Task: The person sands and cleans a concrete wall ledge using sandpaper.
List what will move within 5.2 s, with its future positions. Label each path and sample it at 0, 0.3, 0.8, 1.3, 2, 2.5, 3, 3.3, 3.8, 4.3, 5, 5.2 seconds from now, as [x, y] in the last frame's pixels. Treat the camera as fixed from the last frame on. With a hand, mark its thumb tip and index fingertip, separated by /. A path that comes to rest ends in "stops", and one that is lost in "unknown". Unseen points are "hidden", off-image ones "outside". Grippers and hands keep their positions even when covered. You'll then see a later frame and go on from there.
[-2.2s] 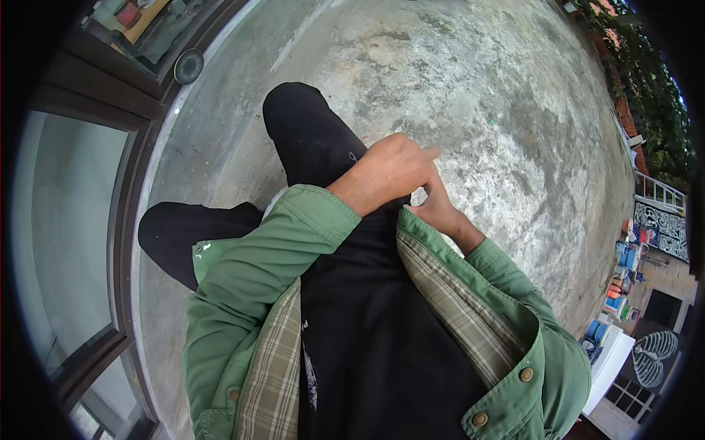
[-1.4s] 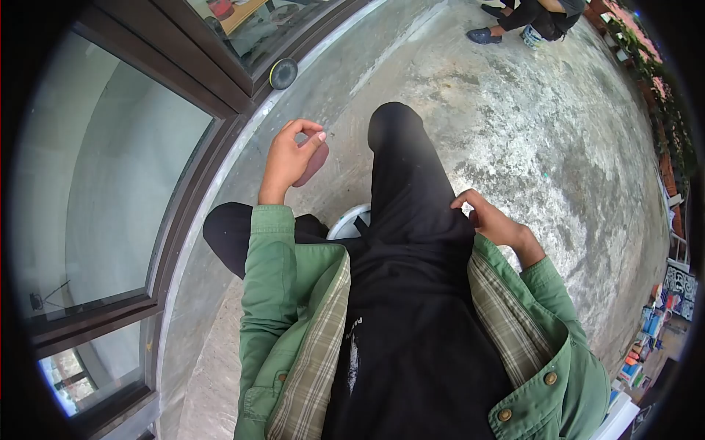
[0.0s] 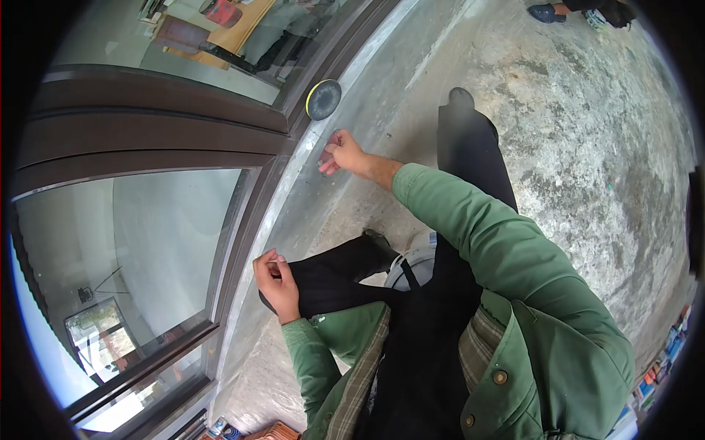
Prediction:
round maroon sandpaper disc: [328, 161] [354, 109] [374, 62] [390, 58] [390, 57] [388, 61] [398, 71] [394, 67] [382, 76] [381, 87] [378, 91] [375, 115]
left hand: [280, 258]/[275, 252] [320, 240]/[318, 233] [316, 237]/[317, 230] [284, 290]/[278, 285] [276, 293]/[270, 288] [274, 293]/[269, 291] [277, 286]/[271, 285] [278, 288]/[272, 287] [277, 289]/[270, 287] [277, 292]/[272, 288] [278, 289]/[271, 286] [278, 284]/[272, 280]
right hand: [326, 146]/[327, 142] [356, 94]/[357, 92] [375, 47]/[377, 47] [373, 51]/[386, 57] [381, 39]/[389, 56] [373, 57]/[386, 61] [388, 62]/[395, 70] [385, 61]/[393, 67] [362, 78]/[378, 73] [363, 87]/[378, 86] [362, 88]/[377, 88] [375, 107]/[370, 120]

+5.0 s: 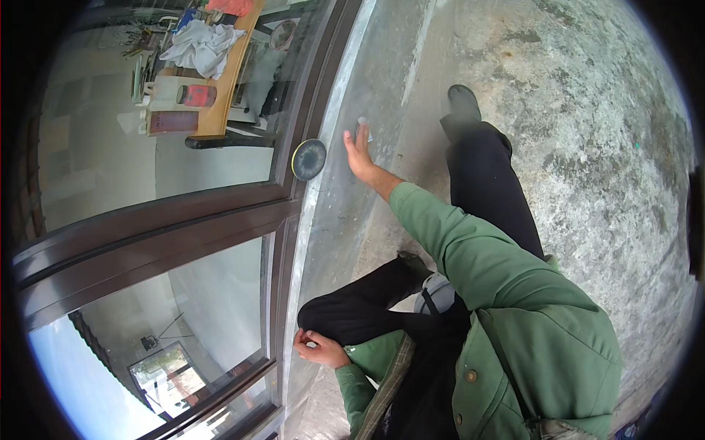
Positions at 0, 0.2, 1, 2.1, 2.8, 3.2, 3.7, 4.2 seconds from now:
round maroon sandpaper disc: [363, 128] [371, 149] hidden [360, 196] [378, 156] [381, 156] [380, 143] [370, 186]
left hand: [308, 333]/[303, 330] [308, 328]/[302, 325] [307, 330]/[302, 327] [307, 324]/[303, 321] [306, 318]/[303, 315] [306, 312]/[306, 309] [305, 303]/[304, 300] [305, 303]/[308, 301]
right hand: [345, 132]/[364, 123] [366, 144]/[370, 153] [359, 164]/[355, 175] [367, 164]/[355, 177] [384, 136]/[374, 144] [389, 133]/[377, 143] [386, 124]/[375, 131] [376, 159]/[363, 174]

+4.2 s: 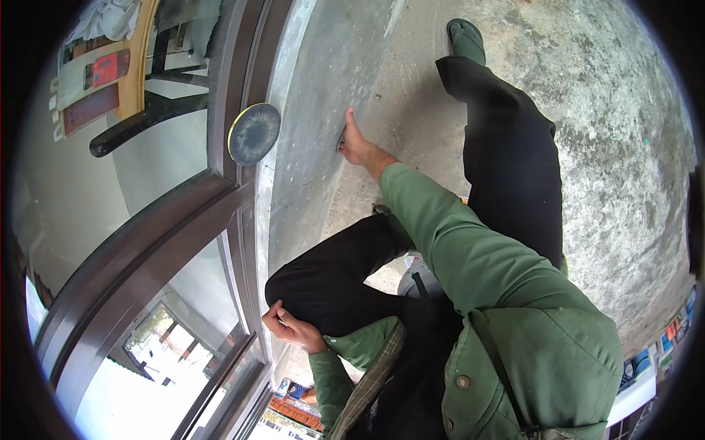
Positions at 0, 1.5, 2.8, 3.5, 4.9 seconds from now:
round maroon sandpaper disc: [342, 140] [351, 128] [319, 190] [339, 147] [335, 147]
left hand: [278, 311]/[280, 305] [276, 311]/[281, 304] [276, 319]/[281, 311] [275, 321]/[280, 311] [273, 325]/[281, 312]
right hand: [350, 107]/[332, 123] [355, 104]/[348, 116] [327, 162]/[317, 174] [352, 123]/[335, 132] [343, 125]/[330, 129]

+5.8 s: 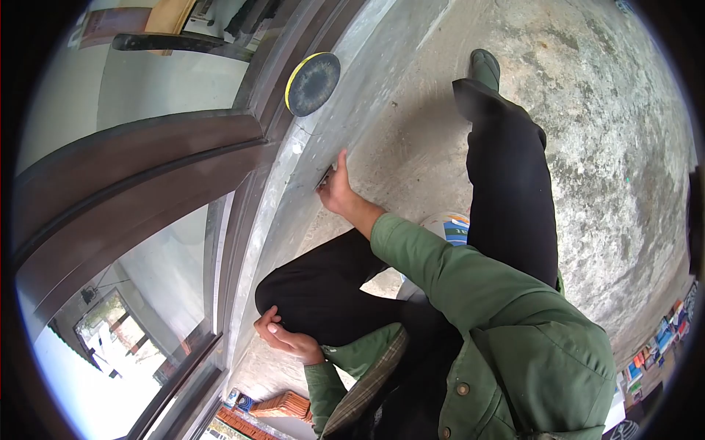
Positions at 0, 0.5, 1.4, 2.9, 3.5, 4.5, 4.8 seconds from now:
round maroon sandpaper disc: [326, 178] [314, 196] hidden [317, 186] [357, 129] [357, 117] [363, 114]
right hand: [347, 149]/[320, 160] [329, 165]/[310, 178] [363, 116]/[342, 122] [331, 158]/[315, 165] [377, 110]/[347, 116] [354, 104]/[349, 113] [355, 108]/[351, 114]

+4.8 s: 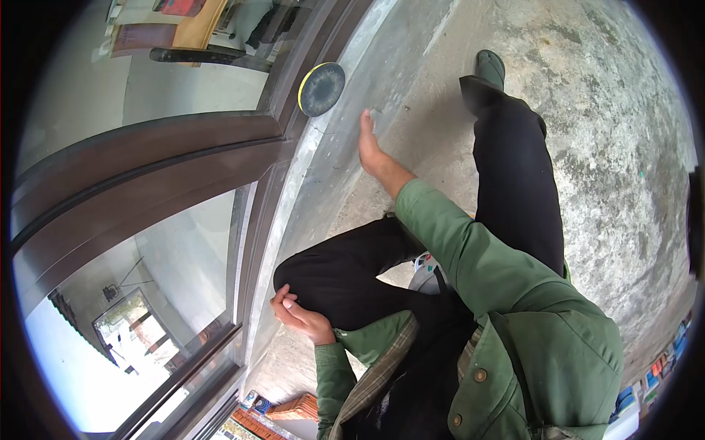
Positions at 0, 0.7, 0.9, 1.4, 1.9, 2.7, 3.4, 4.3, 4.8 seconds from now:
round maroon sandpaper disc: [373, 117] [380, 108] [368, 108] [375, 116] [357, 147] [386, 97] hidden [394, 81] [385, 85]
right hand: [364, 111]/[364, 117] [371, 100]/[378, 107] [349, 113]/[367, 106] [369, 104]/[365, 118] [351, 141]/[355, 147] [384, 86]/[374, 94] unknown

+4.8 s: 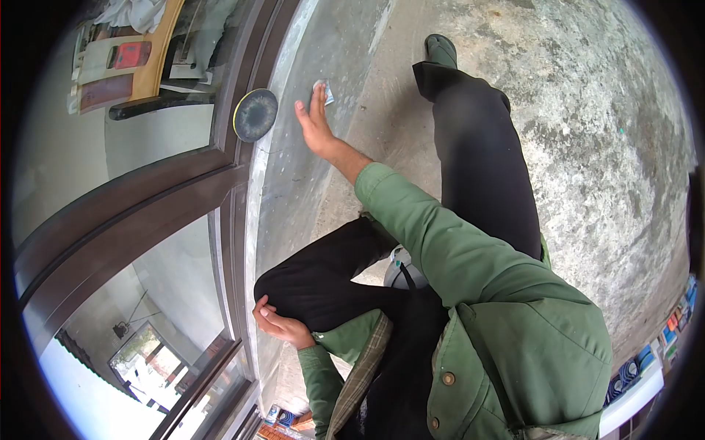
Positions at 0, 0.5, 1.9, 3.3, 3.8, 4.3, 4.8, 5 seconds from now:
round maroon sandpaper disc: [323, 93] [316, 104] [353, 83] [290, 11] [354, 233] [302, 268] [265, 260] [263, 247]
left hand: [261, 310]/[268, 299] [262, 309]/[268, 298] [261, 292]/[269, 286] [278, 304]/[279, 301] [336, 237]/[332, 221] [288, 269]/[299, 265] [266, 256]/[276, 253] [266, 242]/[275, 240]
right hand: [297, 103]/[319, 86] [293, 119]/[315, 96] [343, 71]/[351, 76] outside [334, 218]/[347, 219] [305, 250]/[311, 235] [309, 229]/[314, 215] [302, 232]/[305, 220]

